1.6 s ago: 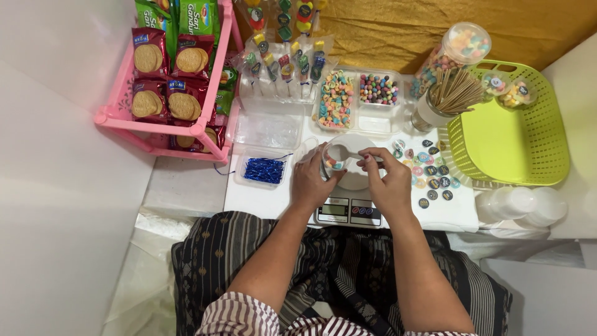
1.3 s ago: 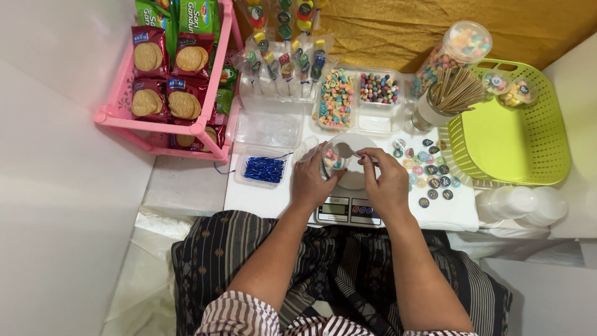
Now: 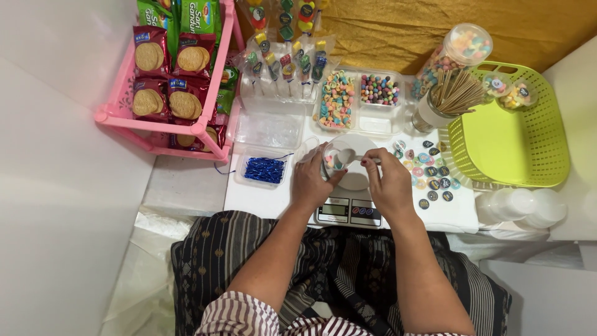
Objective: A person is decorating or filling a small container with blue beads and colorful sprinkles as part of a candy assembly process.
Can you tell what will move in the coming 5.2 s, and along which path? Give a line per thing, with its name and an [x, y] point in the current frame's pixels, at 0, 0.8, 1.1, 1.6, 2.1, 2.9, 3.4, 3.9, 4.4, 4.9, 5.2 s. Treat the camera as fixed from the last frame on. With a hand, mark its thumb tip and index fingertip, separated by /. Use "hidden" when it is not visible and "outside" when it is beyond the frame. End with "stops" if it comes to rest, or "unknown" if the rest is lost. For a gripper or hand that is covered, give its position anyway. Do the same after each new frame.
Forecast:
small gray plastic spoon: [361, 159] [358, 157] [356, 157] [356, 157] [352, 158] [354, 157] [358, 155] [356, 160] [361, 162] [352, 157] [370, 138]
right hand: [366, 157]/[363, 160] [378, 152]/[369, 158] [371, 154]/[363, 160] [371, 153]/[363, 159] [367, 154]/[359, 160] [361, 157]/[357, 160] [371, 159]/[360, 155] [367, 158]/[356, 159] [372, 159]/[364, 160] [365, 158]/[354, 156] [388, 142]/[379, 138]

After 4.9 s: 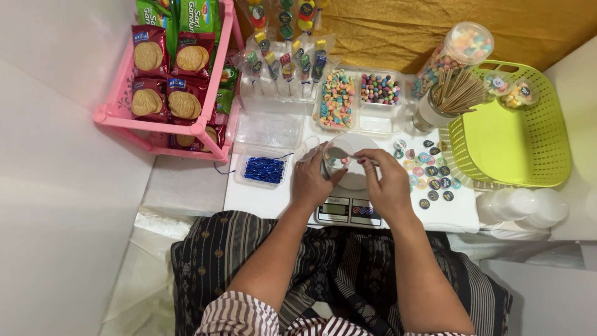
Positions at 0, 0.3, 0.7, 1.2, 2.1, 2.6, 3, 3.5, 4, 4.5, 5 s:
small gray plastic spoon: [352, 157] [370, 137] [348, 120] [358, 113] [342, 118] [347, 112] [353, 111] [370, 138] [358, 160] [356, 155] [355, 156]
right hand: [365, 158]/[355, 156] [388, 141]/[380, 138] [365, 117]/[353, 119] [380, 109]/[368, 111] [350, 123]/[346, 120] [359, 118]/[351, 110] [371, 122]/[363, 113] [391, 146]/[378, 142] [367, 165]/[362, 161] [369, 161]/[360, 154] [369, 163]/[358, 156]

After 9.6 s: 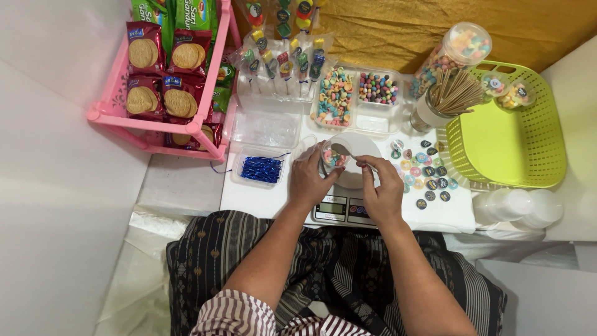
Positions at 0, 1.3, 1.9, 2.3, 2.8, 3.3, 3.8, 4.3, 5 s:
small gray plastic spoon: [354, 158] [355, 160] [352, 161] [349, 164] [352, 162] [349, 163] [348, 166] [346, 166] [348, 119]
right hand: [366, 166]/[357, 159] [371, 168]/[360, 162] [368, 169]/[355, 164] [363, 170]/[352, 166] [366, 170]/[355, 166] [362, 171]/[351, 169] [362, 172]/[351, 170] [361, 172]/[350, 169] [354, 121]/[350, 117]

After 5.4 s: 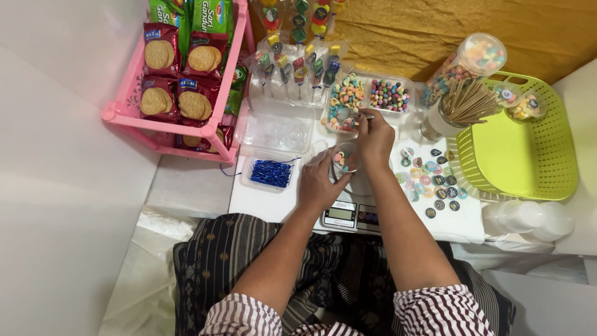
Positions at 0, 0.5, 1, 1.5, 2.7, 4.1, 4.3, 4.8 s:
small gray plastic spoon: [356, 116] [359, 116] [366, 117] [373, 120] [371, 166] [373, 169] [376, 168] [368, 165]
right hand: [364, 118]/[360, 114] [373, 114]/[368, 110] [380, 116]/[376, 111] [387, 123]/[383, 117] [382, 172]/[375, 165] [381, 178]/[380, 176] [389, 175]/[383, 173] [384, 178]/[372, 169]

